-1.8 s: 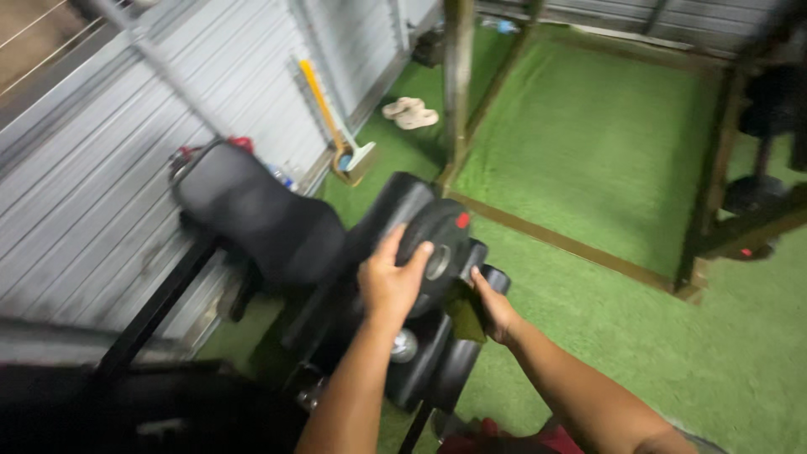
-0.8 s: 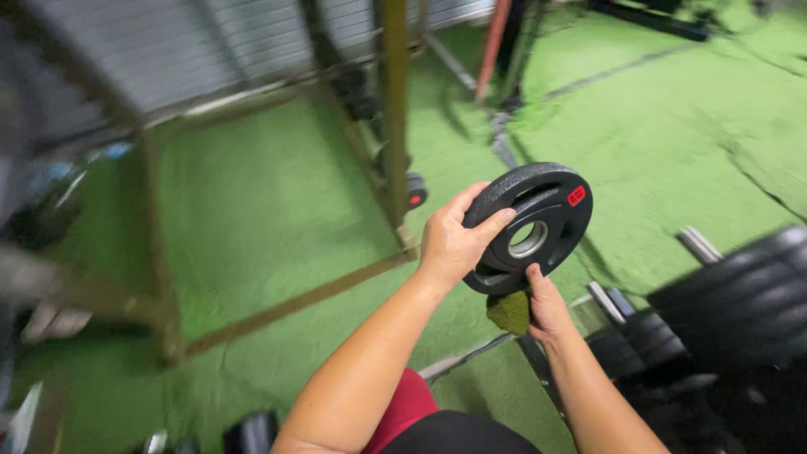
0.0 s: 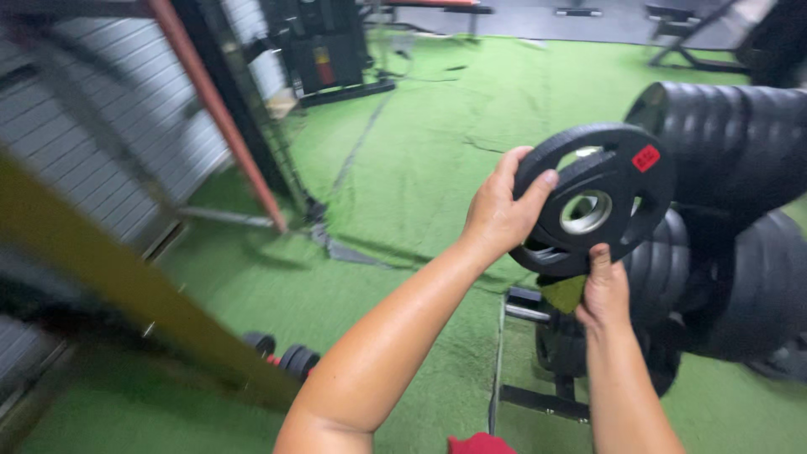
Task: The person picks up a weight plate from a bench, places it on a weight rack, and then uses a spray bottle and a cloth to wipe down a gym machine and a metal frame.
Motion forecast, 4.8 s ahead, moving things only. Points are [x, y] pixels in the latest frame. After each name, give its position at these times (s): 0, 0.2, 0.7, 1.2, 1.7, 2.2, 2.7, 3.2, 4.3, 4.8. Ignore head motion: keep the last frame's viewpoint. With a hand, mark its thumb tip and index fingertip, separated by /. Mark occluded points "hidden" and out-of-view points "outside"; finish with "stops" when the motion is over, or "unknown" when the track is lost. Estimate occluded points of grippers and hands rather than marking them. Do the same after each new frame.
black weight plate with red label: [590, 204] [613, 166] [605, 123] [583, 118] [586, 125] [622, 135] stops
olive green cloth: [562, 294] [603, 263] [667, 142] [629, 147] [630, 140] [649, 149] [658, 136] [646, 125] [660, 254] [698, 245]
left hand: [554, 179]/[534, 154] [564, 140]/[552, 128] [563, 116]/[564, 118] [561, 116]/[568, 124] [573, 118]/[585, 127] [610, 130]/[624, 135] [612, 115]/[611, 136] [610, 95]/[637, 144] [641, 233]/[645, 231] [628, 262]/[625, 242]
right hand: [606, 248]/[586, 225] [647, 211]/[655, 184] [642, 159]/[658, 156] [595, 141]/[618, 138] [590, 140]/[621, 145] [607, 145]/[645, 156] [646, 144]/[668, 135] [624, 141]/[647, 119] [619, 258]/[644, 251] [659, 246]/[684, 238]

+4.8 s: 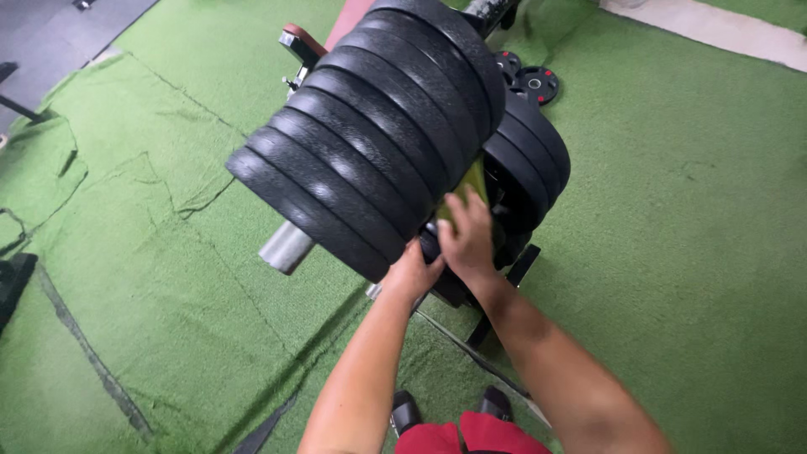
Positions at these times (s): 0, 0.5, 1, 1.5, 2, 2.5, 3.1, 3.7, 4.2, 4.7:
olive green cloth: [467, 189] [505, 242] [436, 240] [478, 318] [430, 308] [453, 320] [480, 334] outside outside outside
left hand: [446, 260]/[418, 234] [449, 256]/[411, 224] [422, 235]/[421, 225] [395, 272]/[397, 245] [362, 263]/[363, 228] [354, 255]/[365, 228] [431, 309]/[428, 264] outside outside outside
right hand: [447, 221]/[452, 195] [493, 269]/[509, 248] [431, 273]/[435, 247] [493, 328]/[490, 314] [436, 299]/[458, 291] [352, 261]/[383, 239] [485, 327]/[500, 334] outside outside outside

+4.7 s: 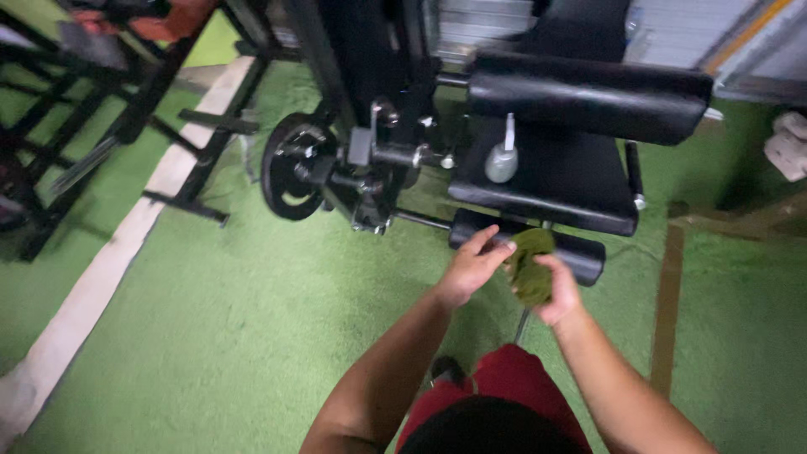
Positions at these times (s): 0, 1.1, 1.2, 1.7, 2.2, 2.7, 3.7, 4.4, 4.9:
olive green cloth: [531, 265] [481, 67] [461, 76] [588, 168] [491, 164] [468, 190] [418, 245] [135, 350] [30, 365]
translucent gray spray bottle: [503, 158] [493, 167] [486, 171] [506, 200] [492, 222] [492, 220] [327, 310] [149, 391] [43, 391]
left hand: [512, 245]/[498, 227] [510, 160]/[498, 147] [501, 165]/[493, 156] [520, 185]/[497, 168] [503, 203]/[493, 195] [498, 201]/[486, 195] [322, 295]/[305, 283] [126, 378]/[97, 372] [12, 385]/outside
right hand: [537, 257]/[517, 250] [487, 102]/[469, 82] [462, 105]/[451, 92] [609, 181]/[587, 167] [486, 188]/[480, 169] [551, 164]/[553, 157] [407, 238]/[403, 228] [120, 336]/[122, 358] outside/[25, 374]

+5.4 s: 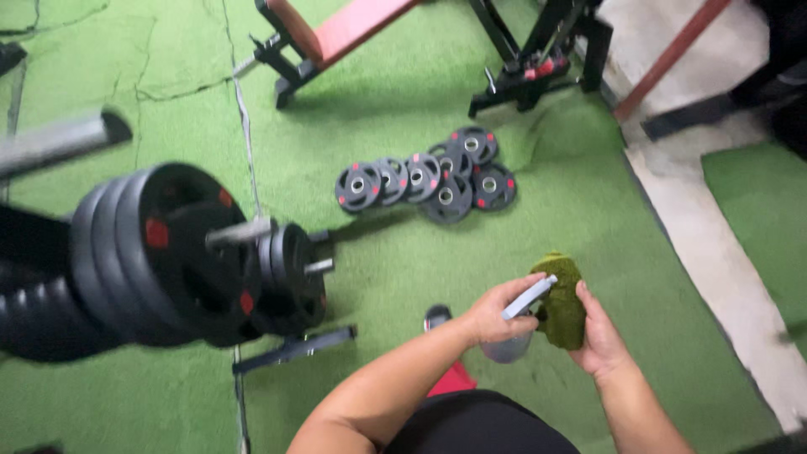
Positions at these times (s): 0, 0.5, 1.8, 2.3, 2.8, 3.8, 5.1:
olive green cloth: [560, 300] [544, 192] [542, 82] [539, 81] [530, 73] [520, 72] [484, 60]
translucent gray spray bottle: [512, 328] [507, 198] [515, 69] [528, 73] [531, 80] [507, 88] [498, 77]
left hand: [534, 324]/[545, 277] [524, 192]/[525, 160] [530, 56]/[516, 55] [537, 61]/[522, 68] [539, 71]/[526, 77] [511, 82]/[499, 84] [502, 72]/[491, 74]
right hand: [581, 285]/[554, 282] [549, 175]/[536, 183] [546, 67]/[545, 76] [540, 86]/[539, 76] [542, 80]/[530, 73] [525, 83]/[519, 73] [495, 68]/[486, 61]

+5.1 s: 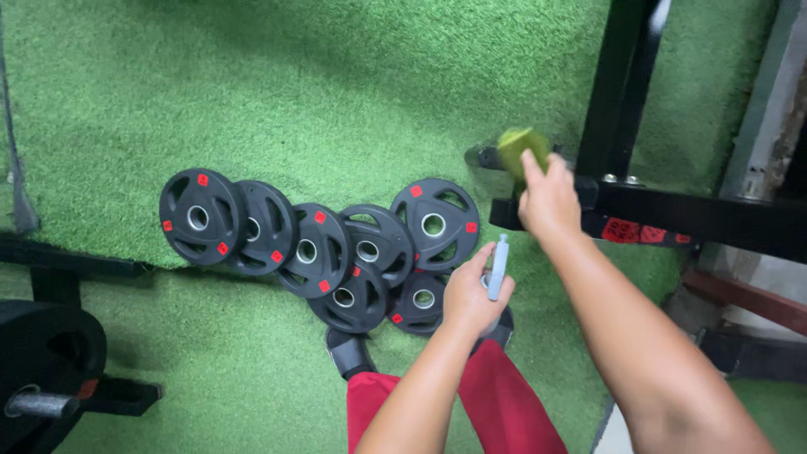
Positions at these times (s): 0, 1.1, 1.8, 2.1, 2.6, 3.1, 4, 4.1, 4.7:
olive green cloth: [522, 151] outside hidden hidden hidden hidden hidden hidden hidden
translucent gray spray bottle: [494, 280] outside hidden hidden hidden hidden hidden hidden hidden
left hand: [510, 280]/[494, 244] outside unknown
right hand: [529, 195]/[524, 159] outside unknown

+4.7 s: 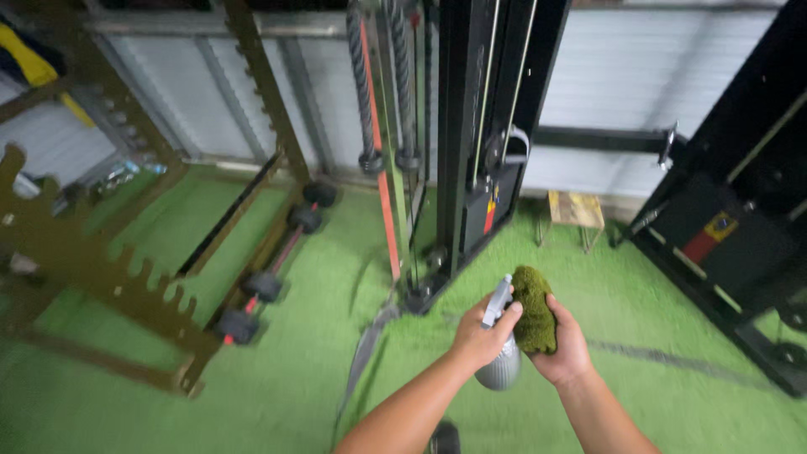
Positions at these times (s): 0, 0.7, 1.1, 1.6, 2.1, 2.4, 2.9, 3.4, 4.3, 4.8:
olive green cloth: [533, 309] [496, 111] outside outside outside outside outside outside outside outside
translucent gray spray bottle: [498, 349] [469, 141] [480, 60] [466, 23] outside outside outside outside outside outside
left hand: [518, 309]/[508, 289] [481, 98]/[477, 104] [489, 23]/[484, 17] outside outside outside outside outside outside outside
right hand: [549, 298]/[525, 287] [504, 101]/[491, 102] outside outside outside outside outside outside outside outside

